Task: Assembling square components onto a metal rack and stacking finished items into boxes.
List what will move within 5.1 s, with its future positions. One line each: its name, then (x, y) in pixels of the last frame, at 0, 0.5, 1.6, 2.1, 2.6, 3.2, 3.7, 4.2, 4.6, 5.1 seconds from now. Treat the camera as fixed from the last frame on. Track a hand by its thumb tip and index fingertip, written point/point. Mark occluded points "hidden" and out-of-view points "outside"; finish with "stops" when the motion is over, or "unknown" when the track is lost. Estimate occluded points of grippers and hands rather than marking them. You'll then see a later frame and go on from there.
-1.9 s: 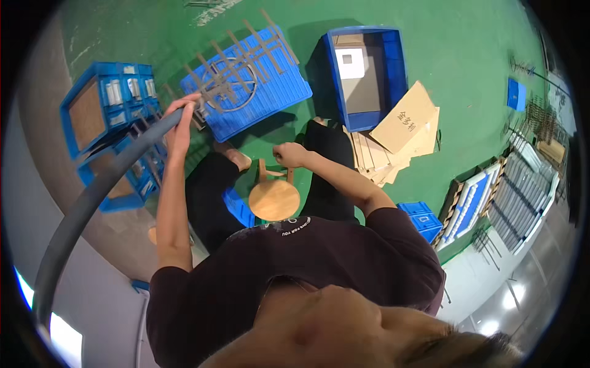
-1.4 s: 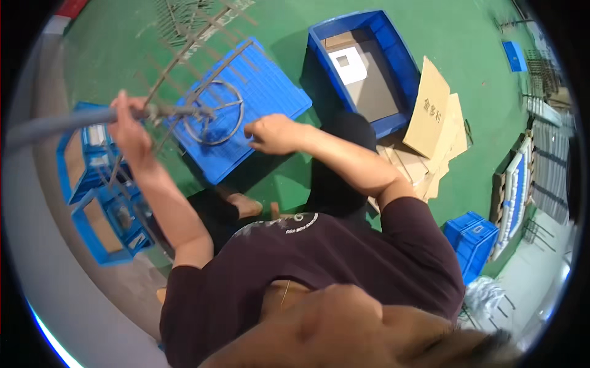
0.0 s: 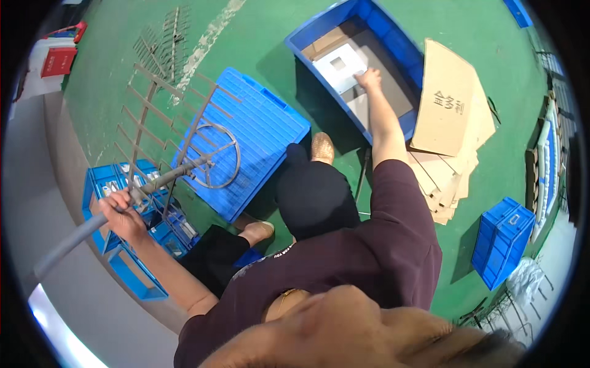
square metal plate with square cutout: (341, 68) (336, 64) (247, 127) (247, 130) (246, 131) (251, 130) (280, 123) (279, 136) stops
left hand: (101, 200)/(114, 209) (106, 201)/(118, 212) (230, 208)/(224, 203) (241, 203)/(242, 199) (243, 202)/(245, 198) (245, 200)/(248, 196) (236, 202)/(239, 200) (203, 193)/(205, 187) (184, 192)/(187, 183) (182, 211)/(183, 205)
right hand: (354, 76)/(369, 70) (349, 69)/(351, 70) (271, 144)/(269, 135) (266, 143)/(267, 135) (265, 143)/(266, 135) (271, 141)/(273, 134) (298, 130)/(300, 124) (282, 154)/(290, 140) (397, 190)/(396, 185) (358, 181)/(360, 179)

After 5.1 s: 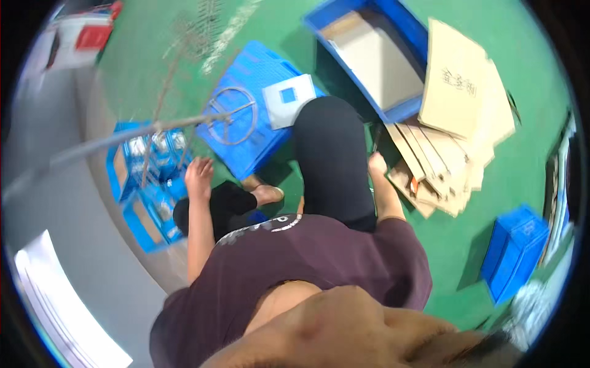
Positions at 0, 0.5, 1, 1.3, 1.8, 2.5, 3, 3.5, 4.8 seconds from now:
T-handle socket wrench: (376, 144) (403, 194) (437, 241) (259, 206) (232, 141) (220, 161) (215, 164) (210, 163) (202, 157)
left hand: (196, 161)/(198, 158) (191, 152)/(193, 147) (208, 200)/(210, 194) (211, 168)/(228, 155) (199, 119)/(207, 110) (195, 147)/(214, 137) (225, 172)/(245, 170) (225, 175)/(244, 167) (225, 154)/(238, 150)
right hand: (371, 159)/(373, 158) (394, 184)/(392, 177) (428, 242)/(426, 214) (295, 235)/(273, 228) (247, 183)/(230, 173) (234, 194)/(220, 173) (233, 171)/(229, 166) (220, 161)/(235, 183) (207, 168)/(230, 183)

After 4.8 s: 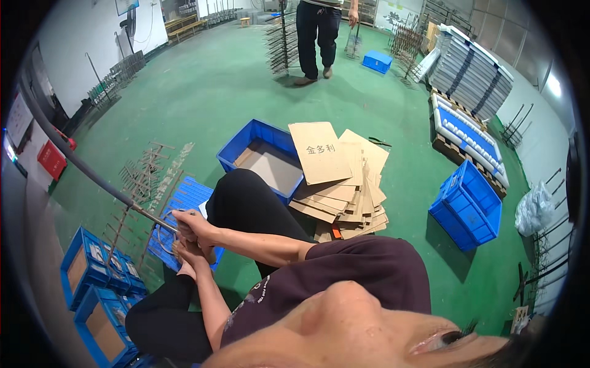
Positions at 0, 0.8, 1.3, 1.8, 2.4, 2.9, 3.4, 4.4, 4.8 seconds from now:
left hand: (181, 233)/(190, 235) (188, 232)/(191, 228) (184, 229)/(188, 221) (185, 231)/(187, 225) (198, 218)/(193, 214) (183, 221)/(170, 224) (135, 209)/(137, 208) stops
right hand: (174, 210)/(189, 225) (174, 208)/(187, 226) (171, 209)/(186, 227) (171, 208)/(186, 226) (167, 234)/(177, 237) (183, 242)/(173, 215) (192, 240)/(184, 225) (201, 241)/(193, 224) (202, 243)/(190, 225)

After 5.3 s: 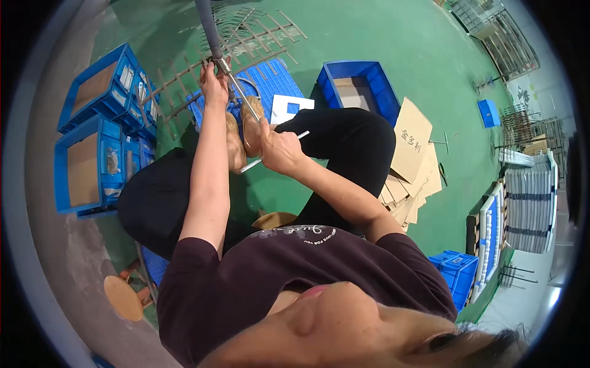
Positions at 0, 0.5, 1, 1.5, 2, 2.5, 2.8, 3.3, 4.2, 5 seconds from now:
square metal plate with square cutout: (291, 109) (291, 109) (291, 109) (291, 109) (291, 109) (296, 113) (291, 117) (295, 94) (276, 87) (273, 87)
left hand: (211, 63)/(211, 61) (211, 63)/(210, 59) (209, 63)/(211, 58) (212, 62)/(211, 62) (209, 59)/(208, 56) (198, 65)/(206, 60) (199, 78)/(211, 74) (238, 92)/(240, 91) (251, 71)/(252, 80) (247, 60)/(252, 74)
right hand: (265, 147)/(267, 124) (261, 154)/(264, 122) (247, 164)/(258, 126) (249, 158)/(260, 124) (257, 146)/(260, 120) (308, 116)/(317, 110) (300, 132)/(301, 135) (318, 109)/(315, 103) (290, 105)/(289, 97) (286, 104)/(286, 97)

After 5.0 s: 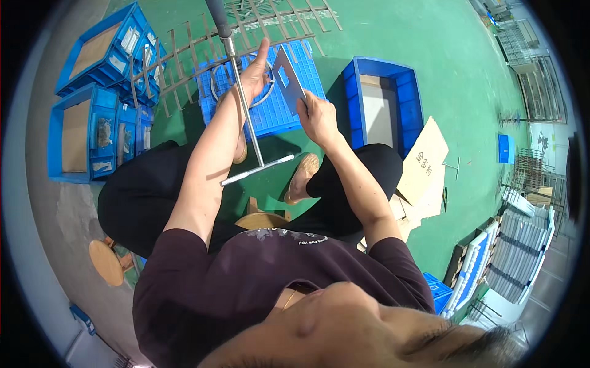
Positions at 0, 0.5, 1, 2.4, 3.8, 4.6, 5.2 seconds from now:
left hand: (264, 42)/(269, 54) (268, 42)/(270, 53) (269, 43)/(266, 55) (271, 43)/(269, 54) (269, 42)/(272, 52) (266, 43)/(268, 55) (243, 65)/(251, 66)

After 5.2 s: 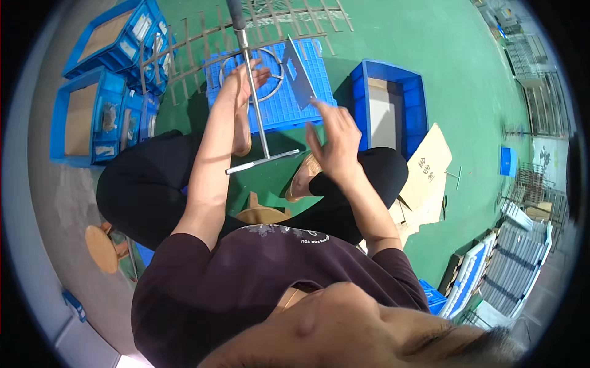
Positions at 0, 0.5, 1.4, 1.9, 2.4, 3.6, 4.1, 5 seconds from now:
T-handle socket wrench: (256, 103) (258, 102) (251, 94) (247, 106) (241, 108) (230, 106) (245, 103) (246, 97)
left hand: (251, 59)/(259, 61) (233, 92)/(246, 98) (272, 160)/(257, 143) (242, 104)/(261, 106) (253, 113)/(256, 127) (245, 116)/(247, 128) (244, 109)/(256, 115) (262, 146)/(268, 148)
right hand: (304, 127)/(313, 100) (277, 159)/(277, 151) (269, 153)/(269, 146) (263, 155)/(267, 148) (258, 166)/(259, 158) (235, 165)/(234, 159) (253, 161)/(252, 144) (246, 160)/(255, 116)

